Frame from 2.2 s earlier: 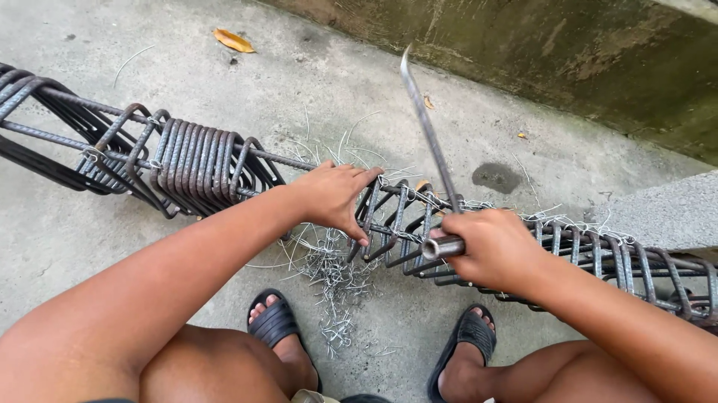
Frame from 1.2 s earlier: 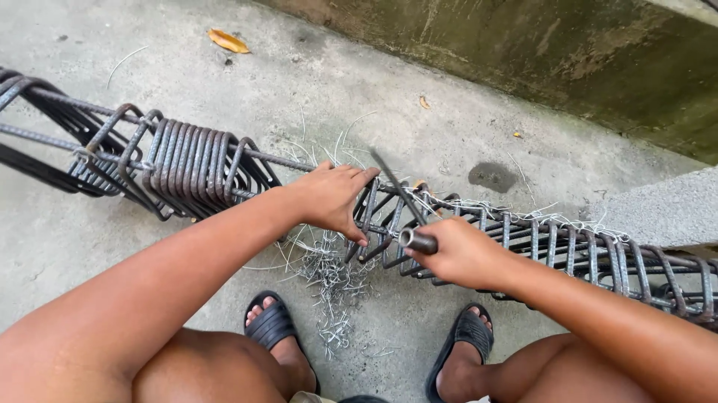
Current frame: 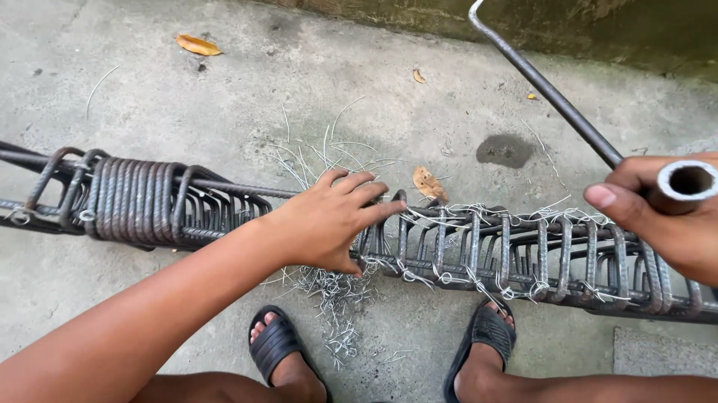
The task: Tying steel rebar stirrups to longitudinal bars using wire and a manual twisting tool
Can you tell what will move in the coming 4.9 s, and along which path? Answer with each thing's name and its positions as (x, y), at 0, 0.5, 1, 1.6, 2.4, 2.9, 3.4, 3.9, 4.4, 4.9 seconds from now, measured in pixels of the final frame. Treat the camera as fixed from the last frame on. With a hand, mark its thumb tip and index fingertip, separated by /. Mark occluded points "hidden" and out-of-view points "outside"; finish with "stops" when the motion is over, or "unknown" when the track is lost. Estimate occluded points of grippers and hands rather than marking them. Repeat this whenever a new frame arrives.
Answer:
steel hook twisting tool with pipe handle: (583, 125) (634, 132) (612, 148) (520, 185) (522, 194) (555, 184) (532, 175) (494, 172) (486, 185) (489, 198)
rectangular rebar stirrup: (362, 238) (366, 235) (334, 247) (332, 250) (316, 241) (319, 228) (320, 234) (329, 249) (332, 243) (334, 236)
left hand: (353, 277)/(402, 200) (353, 280)/(396, 198) (365, 207)/(352, 176) (363, 187)/(352, 199) (352, 193)/(348, 209) (303, 276)/(331, 193) (304, 283)/(332, 193) (325, 298)/(355, 201) (331, 289)/(352, 193) (333, 289)/(315, 235)
right hand: (595, 194)/(613, 225) (652, 198)/(665, 222) (629, 214)/(656, 252) (538, 261)/(576, 284) (545, 274)/(566, 289) (578, 254)/(627, 282) (554, 251)/(589, 275) (526, 247)/(569, 268) (520, 264)/(564, 282) (525, 276)/(548, 279)

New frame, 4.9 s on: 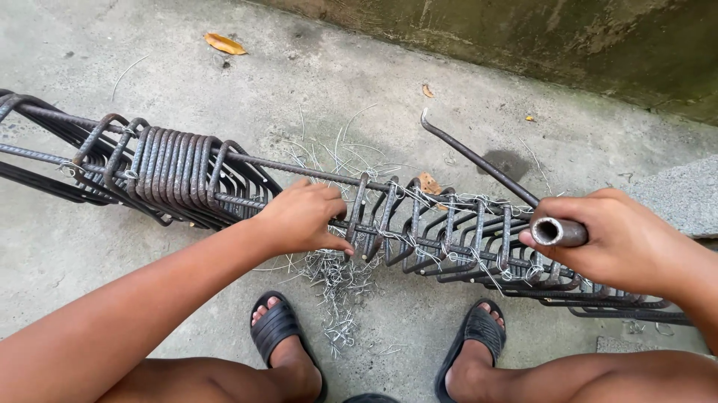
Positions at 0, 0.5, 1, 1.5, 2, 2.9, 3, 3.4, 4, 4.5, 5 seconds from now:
steel hook twisting tool with pipe handle: (500, 177) (480, 191) (456, 243) (406, 272) (424, 320) (380, 291) (385, 288) (378, 254) (399, 261) (424, 287) (461, 270)
rectangular rebar stirrup: (356, 213) (360, 216) (360, 216) (360, 216) (360, 216) (354, 220) (355, 220) (356, 220) (358, 216) (359, 210) (356, 230)
left hand: (352, 259)/(337, 213) (363, 250)/(328, 236) (327, 243)/(321, 221) (297, 191)/(293, 193) (318, 211)/(314, 210) (360, 210)/(346, 218) (365, 210)/(350, 222) (366, 209)/(357, 221) (365, 202)/(360, 219) (371, 212)/(345, 241) (363, 244)/(326, 261)
right hand: (529, 243)/(548, 247) (543, 262)/(509, 237) (486, 309)/(531, 315) (460, 312)/(458, 302) (454, 334)/(438, 333) (428, 326)/(444, 325) (413, 312)/(440, 316) (405, 278)/(438, 285) (421, 284)/(448, 285) (478, 316)/(505, 312) (519, 336)/(521, 334)

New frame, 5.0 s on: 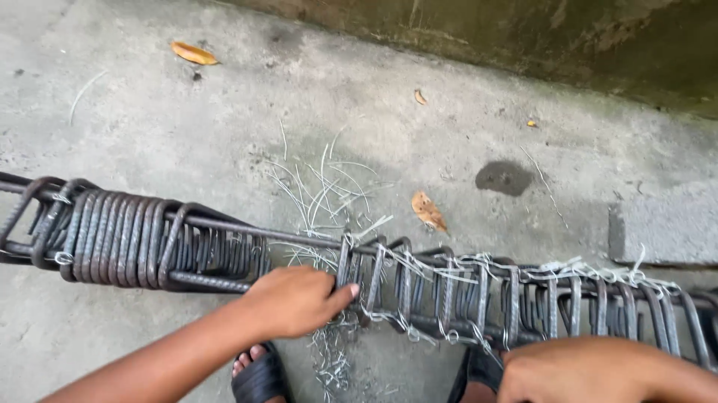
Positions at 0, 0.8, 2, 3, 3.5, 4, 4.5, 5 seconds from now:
steel hook twisting tool with pipe handle: (467, 344) (543, 309) (492, 323) (594, 288) (572, 198) (595, 184) (557, 219) (555, 187)
rectangular rebar stirrup: (343, 269) (337, 292) (334, 285) (341, 267) (341, 267) (341, 267) (351, 229) (354, 227)
left hand: (351, 290)/(310, 309) (387, 241)/(348, 252) (371, 233)/(335, 256) (276, 262)/(267, 256) outside outside (393, 241)/(361, 249) (398, 244)/(367, 241)
right hand: outside outside/(575, 354) outside/(541, 383) outside/(615, 340) (632, 274)/(621, 226) (640, 241)/(631, 195) (599, 209)/(619, 188) (594, 181)/(601, 152)

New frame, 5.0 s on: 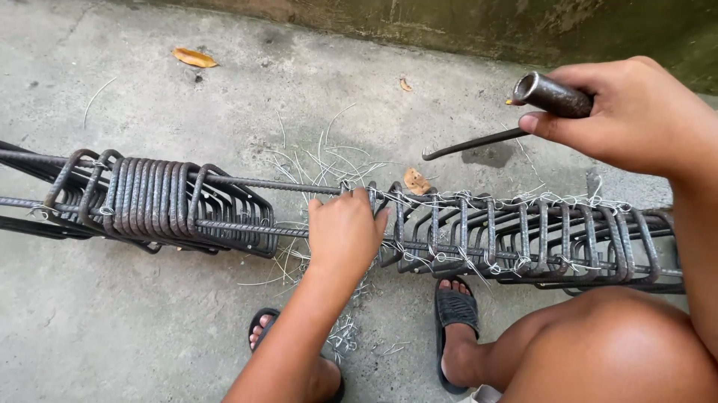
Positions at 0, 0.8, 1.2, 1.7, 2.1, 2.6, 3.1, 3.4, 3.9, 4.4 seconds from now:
steel hook twisting tool with pipe handle: (503, 137) (515, 141) (516, 140) (524, 144) (525, 146) (533, 147) (531, 151) (525, 147) stops
rectangular rebar stirrup: (344, 196) (333, 209) (333, 240) (331, 212) (329, 209) (329, 220) (327, 221) (335, 209) (341, 206) (328, 231)
left hand: (384, 210)/(357, 209) (391, 209)/(375, 218) (356, 202)/(341, 206) (362, 202)/(344, 210) (357, 198)/(343, 203) (331, 177)/(323, 187) (327, 210)/(318, 218) (328, 209)/(322, 215) (334, 208)/(324, 219) (318, 199)/(318, 204)
right hand: (530, 127)/(534, 105) (545, 128)/(540, 111) (550, 123)/(548, 106) (554, 129)/(556, 116) (555, 130)/(554, 118) (571, 133)/(568, 115) (575, 144)/(569, 131) (566, 135)/(564, 125) stops

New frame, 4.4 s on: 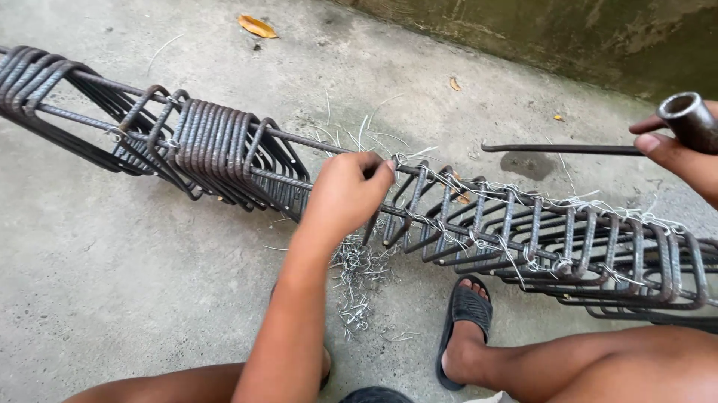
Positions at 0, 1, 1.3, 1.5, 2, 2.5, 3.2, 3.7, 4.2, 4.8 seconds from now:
steel hook twisting tool with pipe handle: (600, 150) (624, 173) (615, 189) (603, 193) (628, 181) (618, 177) (601, 183) (604, 166) (571, 112) (525, 89)
rectangular rebar stirrup: (378, 207) (392, 199) stops
piece of thin tie wire: hidden hidden hidden hidden hidden hidden (327, 285) (387, 235) (554, 128) (521, 153)
left hand: (389, 169)/(383, 176) (341, 237)/(344, 234) (335, 223)/(328, 218) (335, 220)/(328, 223) (330, 224)/(324, 224) (330, 211)/(329, 210) (340, 223)/(337, 231) (376, 163)/(410, 187) (580, 91)/(544, 114) (517, 120)/(499, 184)
right hand: (644, 143)/(639, 133) (670, 172)/(667, 161) (669, 196)/(659, 182) (648, 198)/(646, 189) (677, 181)/(675, 170) (671, 177)/(673, 157) (651, 182)/(647, 159) (654, 163)/(639, 156) (578, 139)/(566, 107) (529, 125)/(533, 107)

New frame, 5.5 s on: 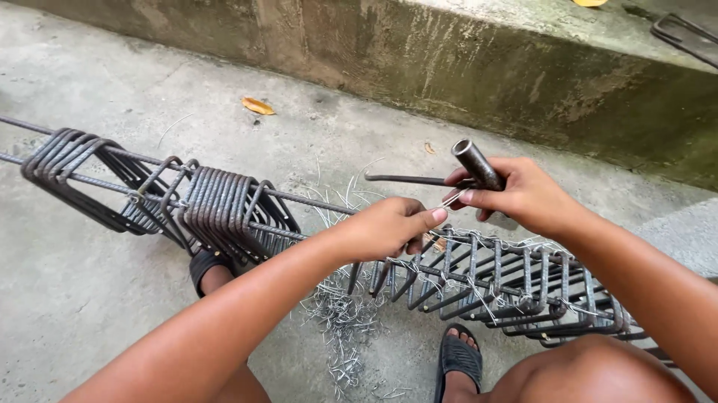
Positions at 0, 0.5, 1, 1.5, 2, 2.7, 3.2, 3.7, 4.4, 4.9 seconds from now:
steel hook twisting tool with pipe handle: (438, 181) (436, 174) (428, 212) (458, 218) (456, 219) (453, 213) (422, 240) (423, 229) (477, 211) (465, 193)
piece of thin tie wire: (451, 199) (428, 208) (428, 245) (422, 242) (418, 242) (418, 238) (399, 267) (419, 259) (462, 213) (469, 207)
left hand: (442, 211)/(424, 237) (423, 232)/(395, 220) (430, 257)/(406, 233) (392, 274)/(384, 228) (384, 262)/(374, 239) (384, 244)/(369, 243) (353, 271)/(354, 272) (402, 259)/(397, 266) (429, 214)/(420, 222) (432, 209)/(441, 219)
right hand: (465, 200)/(456, 181) (446, 205)/(440, 189) (445, 263)/(441, 237) (476, 268)/(467, 239) (475, 269)/(466, 241) (484, 250)/(474, 243) (462, 275)/(448, 268) (458, 270)/(446, 260) (496, 217)/(491, 210) (495, 206)/(494, 203)

